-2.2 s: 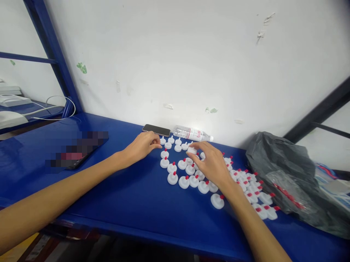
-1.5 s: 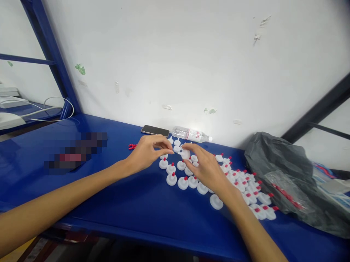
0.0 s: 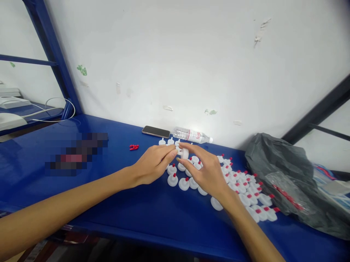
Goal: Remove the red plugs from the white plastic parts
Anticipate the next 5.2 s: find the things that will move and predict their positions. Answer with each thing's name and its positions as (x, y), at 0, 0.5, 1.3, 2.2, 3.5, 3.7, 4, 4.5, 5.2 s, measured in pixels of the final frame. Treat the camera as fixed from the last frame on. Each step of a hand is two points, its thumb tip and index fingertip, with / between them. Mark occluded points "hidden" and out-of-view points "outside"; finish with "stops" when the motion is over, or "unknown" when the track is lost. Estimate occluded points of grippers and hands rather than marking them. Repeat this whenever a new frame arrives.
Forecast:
white plastic nozzle cap: (184, 154) (228, 149) (224, 160) hidden hidden hidden hidden hidden hidden
white plastic nozzle cap: hidden (190, 148) (190, 148) (190, 148) (181, 144) (177, 148) (176, 148) (173, 148) (173, 147)
small red plug: (204, 148) (221, 144) (218, 157) hidden hidden hidden hidden hidden hidden
small red plug: hidden hidden hidden hidden (163, 142) (166, 144) (171, 147) hidden hidden
left hand: (177, 152)/(170, 163) (163, 152)/(162, 154) (161, 149)/(165, 150) (143, 141)/(144, 145) (164, 141)/(166, 142) (168, 145)/(171, 148) (171, 147)/(173, 148) (168, 149)/(165, 157) (168, 144)/(162, 158)
right hand: (179, 160)/(177, 145) (222, 145)/(224, 146) (221, 160)/(220, 159) (223, 151)/(222, 153) (176, 147)/(177, 139) (169, 154)/(171, 141) (169, 153)/(169, 141) (168, 156)/(165, 140) (167, 152)/(167, 140)

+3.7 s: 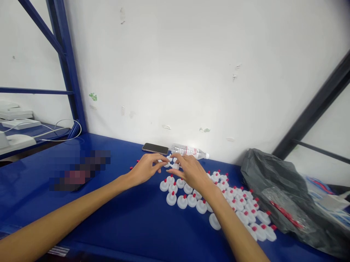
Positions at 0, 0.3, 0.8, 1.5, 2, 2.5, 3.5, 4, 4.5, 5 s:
white plastic nozzle cap: (176, 165) (175, 165) (172, 165) (172, 164) (170, 164) (171, 165) (171, 165) (170, 161) (191, 163) (190, 168)
small red plug: (166, 161) (170, 165) hidden hidden hidden hidden hidden hidden (191, 159) (189, 165)
left hand: (167, 163)/(170, 165) (170, 165)/(172, 166) (167, 166)/(164, 174) (167, 162)/(161, 175) (167, 161)/(160, 179) (168, 163)/(160, 182) (168, 161)/(160, 172) (167, 160)/(162, 171) (157, 154)/(154, 163) (154, 149)/(155, 149)
right hand: (168, 171)/(170, 159) (168, 170)/(168, 158) (167, 173)/(164, 157) (166, 170)/(166, 158) (165, 169)/(165, 158) (166, 170)/(163, 158) (165, 170)/(165, 158) (169, 165)/(166, 157) (190, 160)/(191, 161) (190, 163)/(190, 164)

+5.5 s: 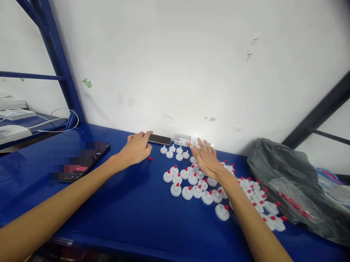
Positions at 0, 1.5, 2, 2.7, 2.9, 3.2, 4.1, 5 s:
white plastic nozzle cap: (186, 155) (180, 156) (179, 157) (179, 158) (183, 149) (193, 150) (193, 159) hidden
small red plug: hidden (172, 156) (171, 156) (175, 149) (176, 146) (188, 147) hidden hidden
left hand: (151, 143)/(152, 133) (172, 156)/(175, 156) (171, 157)/(173, 158) (171, 157)/(165, 168) (166, 146)/(162, 154) (154, 154)/(154, 156) (153, 158)/(152, 160) (167, 152)/(170, 152)
right hand: (191, 148)/(188, 143) (180, 162)/(178, 154) (175, 163)/(174, 154) (172, 160)/(174, 156) (179, 152)/(176, 145) (188, 148)/(189, 148) (184, 152)/(185, 160) (178, 160)/(175, 160)

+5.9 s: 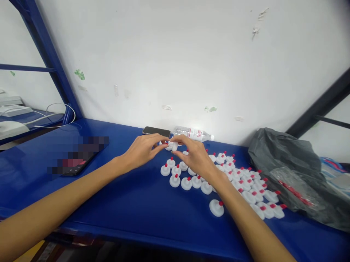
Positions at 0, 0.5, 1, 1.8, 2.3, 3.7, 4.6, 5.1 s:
white plastic nozzle cap: (173, 146) (174, 145) (173, 147) (181, 149) (183, 154) hidden hidden hidden
white plastic nozzle cap: (168, 147) (168, 147) (168, 147) (168, 147) (168, 147) (177, 148) (175, 148) (172, 144)
small red plug: (167, 143) hidden hidden (177, 149) (176, 152) hidden hidden hidden
small red plug: hidden hidden hidden hidden hidden (138, 144) (169, 146) (170, 154)
left hand: (168, 146)/(170, 141) (167, 146)/(166, 152) (166, 147)/(164, 154) (153, 136)/(152, 140) (165, 152)/(171, 142) (139, 145)/(138, 147) (168, 148)/(171, 147) (173, 157)/(172, 140)
right hand: (175, 151)/(169, 142) (172, 151)/(171, 139) (171, 152)/(171, 143) (178, 149)/(178, 148) (176, 152)/(177, 152) (175, 151)/(174, 147) (172, 153)/(171, 145) (178, 148)/(167, 135)

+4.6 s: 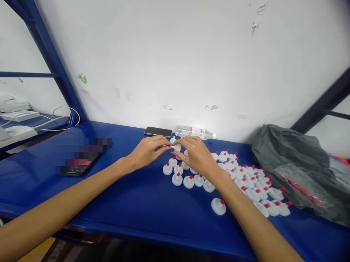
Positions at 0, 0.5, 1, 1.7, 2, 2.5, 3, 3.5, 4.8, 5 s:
white plastic nozzle cap: (177, 147) (174, 144) (172, 145) (171, 145) (172, 145) (171, 144) (215, 136) (211, 145) hidden hidden
white plastic nozzle cap: (165, 142) (165, 142) (165, 142) (165, 142) (165, 142) (165, 142) (165, 142) (165, 142) (181, 144) (182, 144)
small red plug: (170, 146) (172, 153) (172, 152) (171, 152) (171, 153) hidden hidden hidden hidden hidden
left hand: (169, 148)/(173, 146) (175, 156)/(173, 140) (173, 155)/(171, 141) (174, 156)/(170, 141) (173, 156)/(170, 141) (175, 153)/(171, 143) (165, 145)/(168, 136) (164, 149)/(171, 139) (151, 138)/(150, 141) (147, 142)/(140, 146)
right hand: (173, 152)/(172, 145) (179, 147)/(168, 134) (178, 155)/(165, 135) (168, 159)/(164, 136) (168, 161)/(164, 136) (166, 158)/(167, 152) (209, 133)/(208, 133) (210, 144)/(209, 144) (181, 150)/(181, 141) (182, 150)/(180, 141)

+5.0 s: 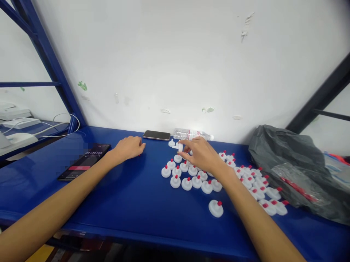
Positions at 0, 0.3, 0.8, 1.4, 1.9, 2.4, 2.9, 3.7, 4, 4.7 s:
white plastic nozzle cap: (179, 147) (179, 148) (178, 147) (174, 150) (173, 152) (170, 150) (169, 150) (199, 137) (224, 137) hidden
small red plug: hidden hidden (162, 142) (168, 149) hidden hidden hidden (190, 132) (217, 134) hidden
left hand: (145, 145)/(139, 150) (143, 151)/(140, 152) (163, 143)/(163, 144) (169, 150)/(168, 149) (175, 160)/(175, 149) (174, 160)/(174, 148) (172, 159)/(175, 153) (161, 141)/(161, 145) (156, 146)/(158, 144) (153, 147)/(153, 147)
right hand: (179, 153)/(177, 144) (179, 154)/(177, 144) (177, 153)/(176, 144) (174, 155)/(171, 145) (173, 157)/(167, 150) (171, 154)/(163, 156) (167, 156)/(161, 155) (188, 134)/(186, 133) (219, 135)/(217, 134) (197, 136)/(193, 141)

